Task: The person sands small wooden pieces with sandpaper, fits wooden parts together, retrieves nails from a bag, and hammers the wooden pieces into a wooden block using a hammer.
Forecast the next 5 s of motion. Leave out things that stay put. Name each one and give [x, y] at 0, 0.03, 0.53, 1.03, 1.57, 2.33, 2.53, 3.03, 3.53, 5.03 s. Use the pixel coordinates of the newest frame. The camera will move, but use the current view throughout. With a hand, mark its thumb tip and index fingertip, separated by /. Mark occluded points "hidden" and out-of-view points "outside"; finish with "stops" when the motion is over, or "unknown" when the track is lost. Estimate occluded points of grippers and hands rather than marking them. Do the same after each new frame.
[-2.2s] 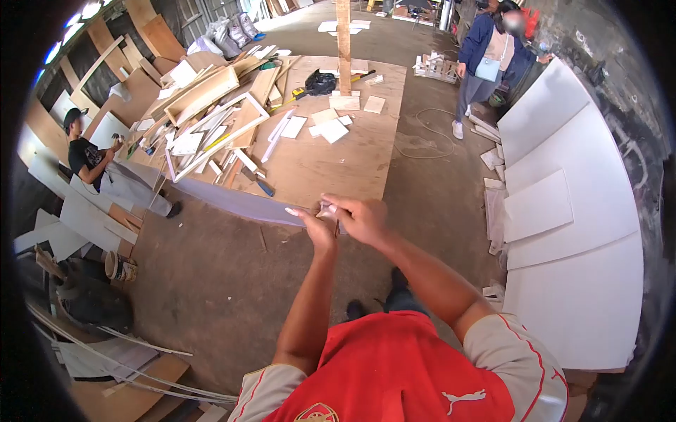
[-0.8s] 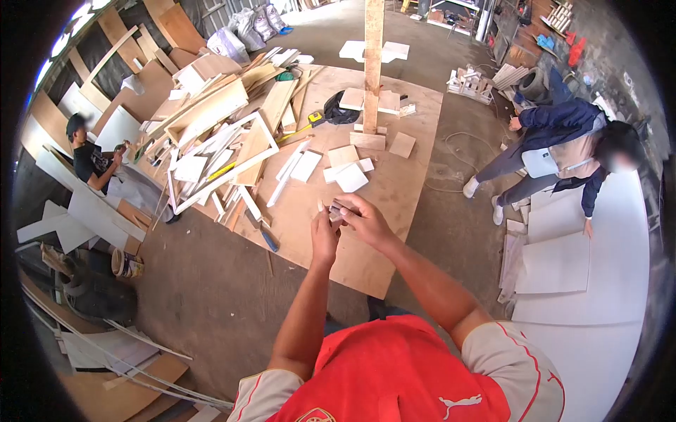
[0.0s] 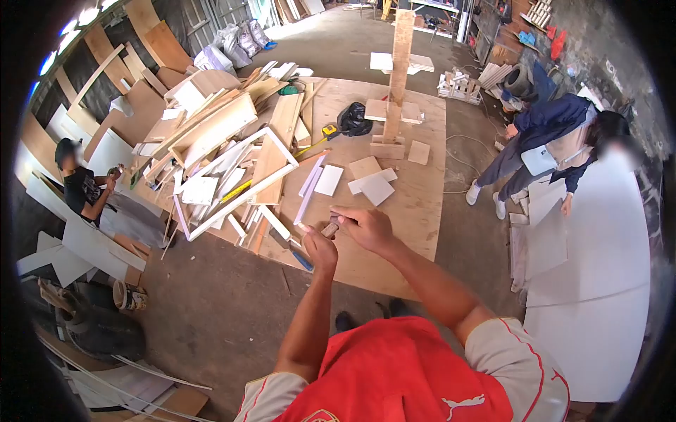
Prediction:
folded brown sandpaper: [337, 218] [330, 218] [297, 228] [321, 214] [329, 219] [335, 222] [326, 227] [336, 229] [336, 237] [327, 228]
small triangular wood piece: [330, 229] [326, 229] [295, 233] [313, 219] [321, 221] [324, 231] [321, 230] [332, 232] [334, 242] [321, 233]
left hand: [305, 223]/[330, 226] [300, 223]/[325, 227] [274, 225]/[296, 237] [293, 210]/[314, 211] [304, 211]/[322, 210] [298, 221]/[317, 219] [303, 220]/[327, 230] [311, 220]/[340, 223] [319, 224]/[340, 242] [304, 218]/[325, 231]
right hand: [338, 223]/[332, 212] [334, 223]/[327, 211] [306, 227]/[302, 215] [324, 217]/[319, 208] [334, 223]/[331, 212] [335, 226]/[333, 214] [331, 229]/[330, 218] [339, 233]/[338, 220] [339, 243]/[337, 228] [325, 232]/[322, 215]

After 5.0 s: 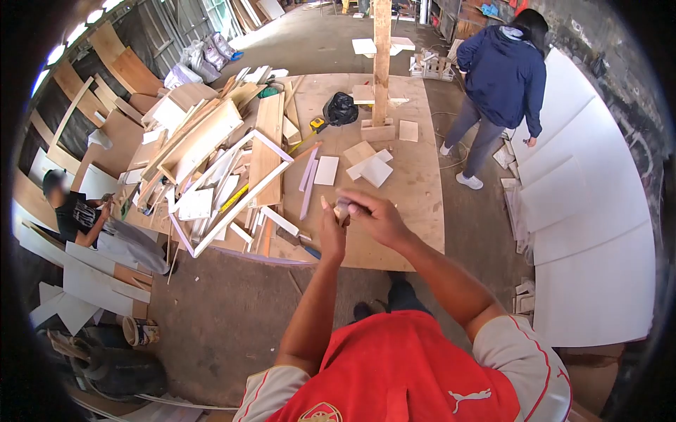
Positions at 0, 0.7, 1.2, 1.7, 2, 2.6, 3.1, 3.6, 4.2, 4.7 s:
folded brown sandpaper: [350, 205] [359, 207] [365, 197] [360, 202] [366, 201] [379, 200] [379, 199] [370, 198] [357, 214] [361, 206]
small triangular wood piece: [341, 213] [346, 212] [357, 210] [355, 214] [359, 212] [362, 213] [362, 211] [353, 216] [354, 219] [355, 222]
left hand: [322, 201]/[344, 211] [340, 202]/[352, 203] [348, 202]/[358, 208] [345, 205]/[355, 207] [348, 201]/[358, 208] [351, 203]/[364, 208] [353, 200]/[363, 205] [346, 204]/[360, 210] [335, 202]/[359, 221] [334, 206]/[360, 221]
right hand: [349, 208]/[343, 193] [350, 217]/[351, 197] [368, 206]/[360, 192] [366, 207]/[359, 194] [371, 204]/[364, 189] [381, 203]/[374, 188] [379, 202]/[375, 187] [371, 207]/[371, 185] [362, 219]/[357, 202] [365, 211]/[360, 193]

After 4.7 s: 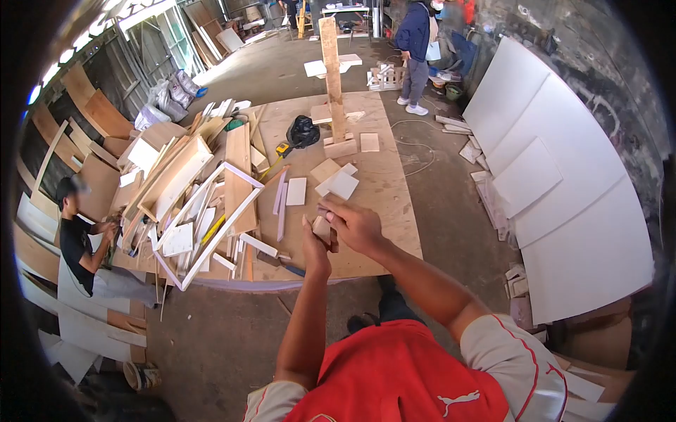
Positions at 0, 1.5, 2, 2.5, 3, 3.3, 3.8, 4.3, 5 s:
folded brown sandpaper: [324, 211] [307, 221] [335, 219] [342, 217] [386, 208] [396, 214] [361, 214] [360, 207] [360, 207]
small triangular wood piece: [322, 228] [302, 227] [314, 231] [332, 230] [382, 202] [396, 208] [363, 218] [377, 166] [372, 108]
left hand: [301, 216]/[327, 226] [279, 222]/[303, 218] [298, 221]/[317, 224] [337, 234]/[327, 219] [384, 199]/[382, 201] [401, 201]/[392, 205] [367, 210]/[358, 217] [382, 158]/[371, 163] [358, 96]/[338, 103]
right hand: [328, 215]/[321, 199] [309, 219]/[301, 207] [322, 224]/[330, 223] [336, 215]/[338, 229] [389, 200]/[392, 213] [401, 210]/[400, 212] [369, 206]/[364, 197] [380, 168]/[380, 166] [373, 110]/[369, 110]

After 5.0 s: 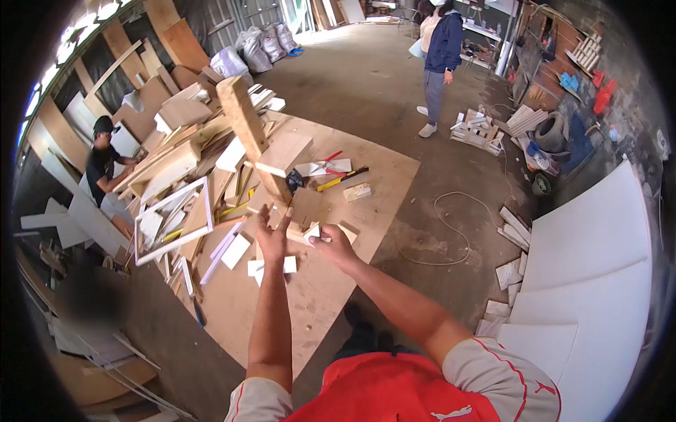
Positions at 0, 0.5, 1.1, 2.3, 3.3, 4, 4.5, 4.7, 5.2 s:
small triangular wood piece: [313, 232] [313, 209] [330, 177] [328, 169] [312, 198] [329, 207] [331, 209] stops
wooden post stand with small shelves: [259, 156] [256, 158] [255, 150] [251, 177] [264, 222] [283, 233] [286, 234] stops
left hand: [289, 213]/[266, 206] [286, 192]/[270, 185] [304, 179]/[285, 183] [298, 186]/[287, 195] [267, 208]/[272, 215] [290, 223]/[292, 229] [292, 223]/[297, 230] stops
right hand: [310, 237]/[309, 233] [309, 211]/[309, 211] [328, 177]/[325, 180] [328, 166]/[322, 168] [310, 200]/[309, 201] [326, 208]/[326, 208] [328, 211]/[329, 211] stops

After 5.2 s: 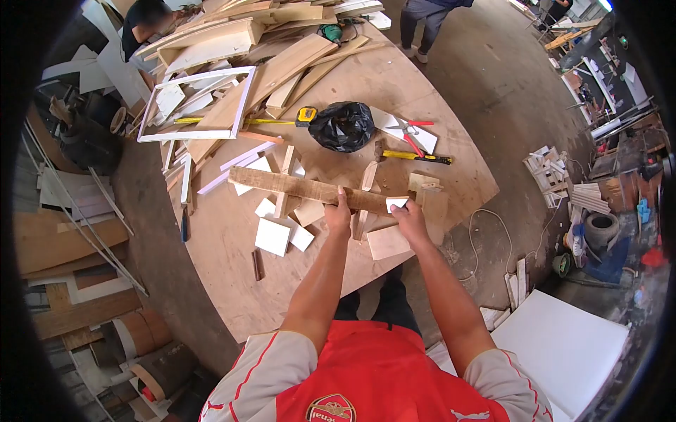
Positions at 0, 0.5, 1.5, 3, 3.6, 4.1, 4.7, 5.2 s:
small triangular wood piece: [396, 204] [400, 201] [401, 199] [305, 230] [305, 243] [328, 260] [343, 286] [315, 265]
left hand: [341, 188]/[340, 194] [345, 188]/[343, 195] [326, 201]/[339, 206] [293, 238]/[293, 232] [290, 236]/[299, 229] [318, 249]/[331, 243] [341, 282]/[347, 278] [316, 262]/[320, 266]
right hand: [391, 206]/[391, 202] [395, 204]/[394, 200] [396, 204]/[403, 201] [309, 238]/[312, 231] [312, 242]/[313, 236] [333, 272]/[334, 269] [390, 302]/[398, 292] [371, 252]/[403, 232]

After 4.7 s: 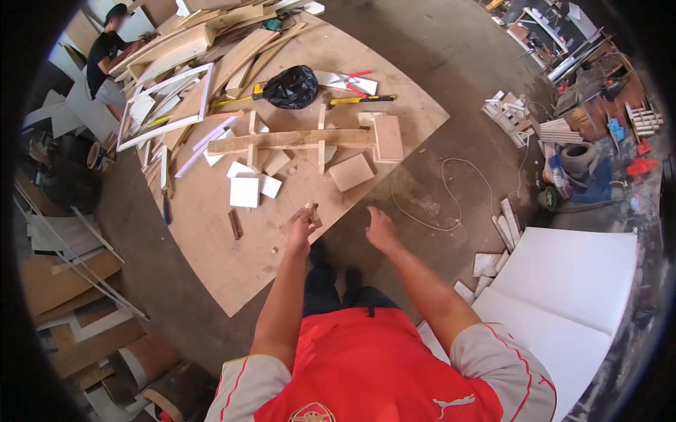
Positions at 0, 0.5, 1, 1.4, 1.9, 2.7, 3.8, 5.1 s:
small triangular wood piece: [313, 213] [284, 202] [281, 193] [261, 189] [222, 182] [207, 195] [288, 216] [289, 210]
square tan wooden board: [351, 172] [346, 168] [342, 190] [287, 185] [237, 156] [237, 188] [284, 213] [281, 212]
left hand: [309, 206]/[316, 206] [284, 197]/[290, 203] [280, 192]/[284, 195] [260, 185]/[266, 188] [220, 183]/[227, 182] [204, 195]/[207, 191] [289, 223]/[287, 223] [289, 232]/[261, 217]
right hand: [365, 224]/[371, 214] [335, 183]/[361, 157] [344, 186]/[356, 183] [291, 175]/[297, 164] [236, 136]/[239, 134] [240, 173]/[244, 172] [290, 226]/[292, 211] [285, 215]/[291, 209]

